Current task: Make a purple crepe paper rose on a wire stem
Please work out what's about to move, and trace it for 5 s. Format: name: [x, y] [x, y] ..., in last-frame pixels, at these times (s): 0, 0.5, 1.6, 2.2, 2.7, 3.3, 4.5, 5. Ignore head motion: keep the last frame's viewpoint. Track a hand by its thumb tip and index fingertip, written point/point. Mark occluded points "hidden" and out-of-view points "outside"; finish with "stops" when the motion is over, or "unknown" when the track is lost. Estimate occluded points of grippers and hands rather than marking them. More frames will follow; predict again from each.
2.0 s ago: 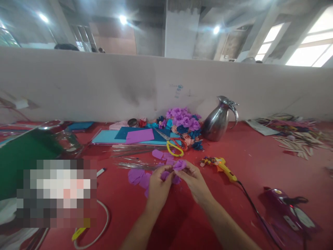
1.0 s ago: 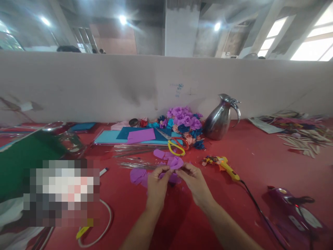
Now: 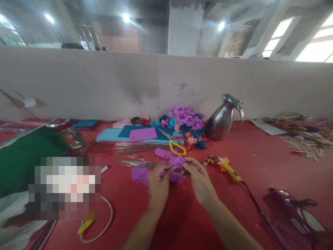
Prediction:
purple crepe paper rose on wire stem: [177, 162] [179, 164] [182, 164] [180, 164] [179, 164] [181, 168] [179, 163] [179, 161]
right hand: [183, 164]/[183, 164] [177, 170]/[178, 167] [179, 168]/[177, 169] [184, 166]/[182, 167] [186, 163]/[186, 166] [184, 166]/[181, 166] [181, 168]/[182, 172] [176, 170]/[175, 170]

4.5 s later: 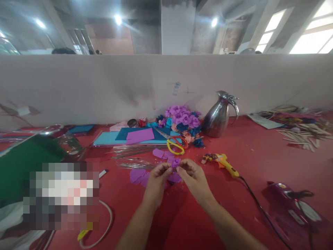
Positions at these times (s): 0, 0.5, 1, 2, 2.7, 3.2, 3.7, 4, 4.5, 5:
right hand: [177, 168]/[179, 172] [173, 170]/[172, 170] [173, 168]/[174, 168] [173, 169]/[174, 172] [171, 171]/[173, 172] [177, 168]/[178, 166] [181, 165]/[178, 168] [181, 164]/[176, 165] [185, 162]/[182, 162] [180, 174]/[177, 168]

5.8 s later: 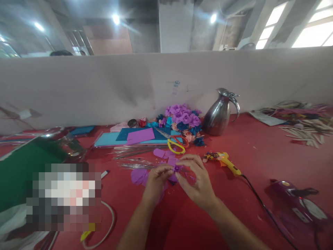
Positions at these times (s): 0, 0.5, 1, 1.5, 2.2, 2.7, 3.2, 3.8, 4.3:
purple crepe paper rose on wire stem: [177, 168] [178, 168] [178, 162] [153, 152] [157, 155] [159, 156] [165, 165] [176, 178] [177, 183]
yellow hot glue gun: [225, 160] [225, 160] [225, 160] [225, 160] [225, 160] [225, 160] [224, 160] [227, 169] [215, 199]
purple crepe paper petal: hidden hidden [176, 178] [175, 177] [172, 164] [172, 163] [183, 196] stops
left hand: [175, 171]/[177, 169] [175, 171]/[178, 171] [175, 170]/[177, 168] [155, 158]/[155, 162] [159, 162]/[157, 164] [169, 169]/[168, 169] [175, 178]/[174, 179] [180, 189]/[180, 189] [181, 191]/[180, 188]
right hand: [180, 172]/[177, 167] [180, 174]/[175, 163] [177, 169]/[175, 167] [181, 173]/[179, 174] [170, 170]/[168, 170] [170, 172]/[172, 171] [228, 165]/[230, 163] [223, 180]/[223, 179] [216, 211]/[217, 212]

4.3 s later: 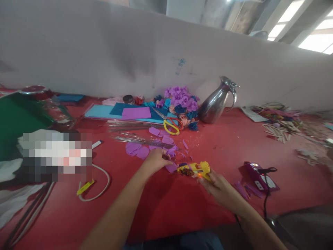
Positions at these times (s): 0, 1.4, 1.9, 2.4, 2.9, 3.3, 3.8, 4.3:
purple crepe paper rose on wire stem: [168, 158] hidden [170, 161] [158, 139] [161, 134] [167, 135] [172, 137] [173, 137]
yellow hot glue gun: [200, 169] [198, 165] [200, 161] [212, 136] stops
purple crepe paper petal: [172, 167] [172, 167] [172, 167] [172, 167] [170, 142] [176, 136] [176, 137] hidden
right hand: [199, 178]/[199, 180] [198, 172]/[196, 169] [201, 167]/[199, 166] [208, 136]/[208, 138] [174, 143]/[173, 149] [180, 135]/[180, 141] [178, 137]/[176, 143] [177, 137]/[176, 143]

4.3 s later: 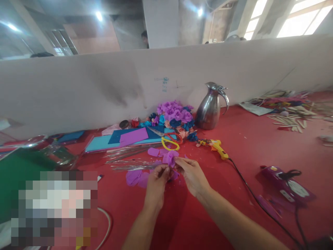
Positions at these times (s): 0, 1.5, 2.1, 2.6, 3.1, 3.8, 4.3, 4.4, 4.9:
purple crepe paper rose on wire stem: [171, 159] [168, 160] [172, 161] [173, 162] [172, 159] [165, 158] [166, 159] [166, 160] [176, 178]
left hand: [172, 168]/[171, 170] [169, 168]/[169, 168] [168, 168]/[169, 170] [169, 168]/[170, 165] [168, 169]/[166, 162] [166, 167]/[165, 167] [165, 167]/[164, 166] [166, 168]/[166, 167] [168, 180]/[173, 181]
right hand: [174, 159]/[175, 166] [169, 167]/[164, 168] [168, 170]/[168, 172] [168, 170]/[168, 171] [168, 170]/[168, 170] [176, 157]/[175, 164] [219, 153]/[219, 153] [217, 151]/[218, 153] [210, 154]/[210, 157]

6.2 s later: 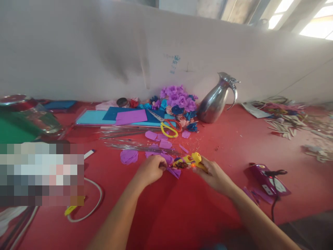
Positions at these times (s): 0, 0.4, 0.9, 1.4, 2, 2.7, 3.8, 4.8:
purple crepe paper rose on wire stem: [173, 169] [176, 158] [165, 140] [168, 141] [167, 142] [166, 142] [164, 147] [167, 151]
yellow hot glue gun: [193, 161] [213, 137] stops
left hand: [162, 169]/[168, 171] [166, 159]/[168, 159] [165, 150]/[162, 148] [164, 150]/[163, 147] [162, 151]/[164, 150] [165, 151]/[164, 152] [166, 154]/[169, 153] [167, 153]/[170, 150]
right hand: [193, 168]/[194, 169] [210, 140]/[210, 148] [161, 151]/[160, 149] [166, 149]/[164, 149] [166, 150]/[163, 151] [166, 151]/[161, 152] [165, 155]/[163, 155] [164, 156]/[163, 157]

